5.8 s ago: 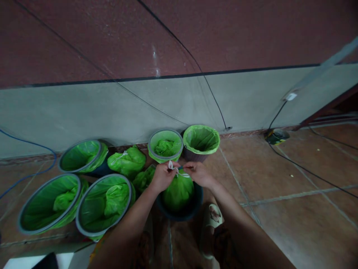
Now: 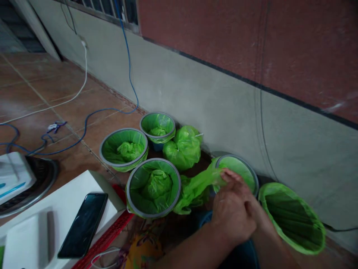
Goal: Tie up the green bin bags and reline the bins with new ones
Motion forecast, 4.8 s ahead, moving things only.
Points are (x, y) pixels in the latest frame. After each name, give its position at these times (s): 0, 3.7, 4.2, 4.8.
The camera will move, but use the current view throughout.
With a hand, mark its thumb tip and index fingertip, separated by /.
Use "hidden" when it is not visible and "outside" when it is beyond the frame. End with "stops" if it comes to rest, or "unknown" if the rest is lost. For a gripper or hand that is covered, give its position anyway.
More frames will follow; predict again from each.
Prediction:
empty green bin liner: hidden hidden (185, 157) (275, 240)

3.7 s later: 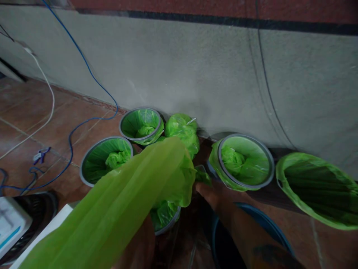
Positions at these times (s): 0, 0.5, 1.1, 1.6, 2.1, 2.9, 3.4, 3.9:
empty green bin liner: hidden (162, 172) outside hidden hidden hidden hidden hidden

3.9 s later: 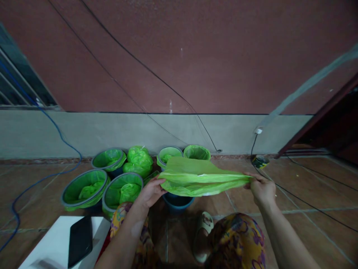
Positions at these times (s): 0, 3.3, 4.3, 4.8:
empty green bin liner: (199, 179) (205, 217) (126, 223) (132, 229)
left hand: (165, 181)/(167, 176) (190, 218)/(187, 218) (98, 241)/(104, 232) (87, 239)/(86, 235)
right hand: (251, 178)/(245, 174) (166, 241)/(167, 247) (161, 194)/(158, 195) unknown

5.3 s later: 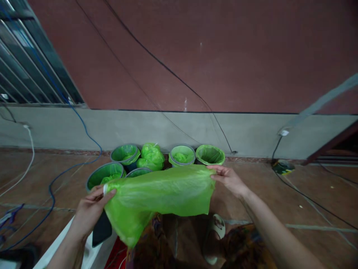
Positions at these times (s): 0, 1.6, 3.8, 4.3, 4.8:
empty green bin liner: (157, 196) (165, 219) (191, 187) (196, 186) (197, 192)
left hand: (117, 191)/(116, 190) (133, 211)/(131, 204) (186, 188)/(188, 184) (194, 189)/(194, 186) (177, 177)/(179, 179)

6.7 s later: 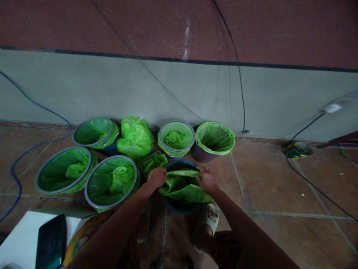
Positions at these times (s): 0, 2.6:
left hand: (165, 175)/(167, 178) (167, 205)/(165, 201)
right hand: (197, 176)/(196, 168) (199, 195)/(194, 193)

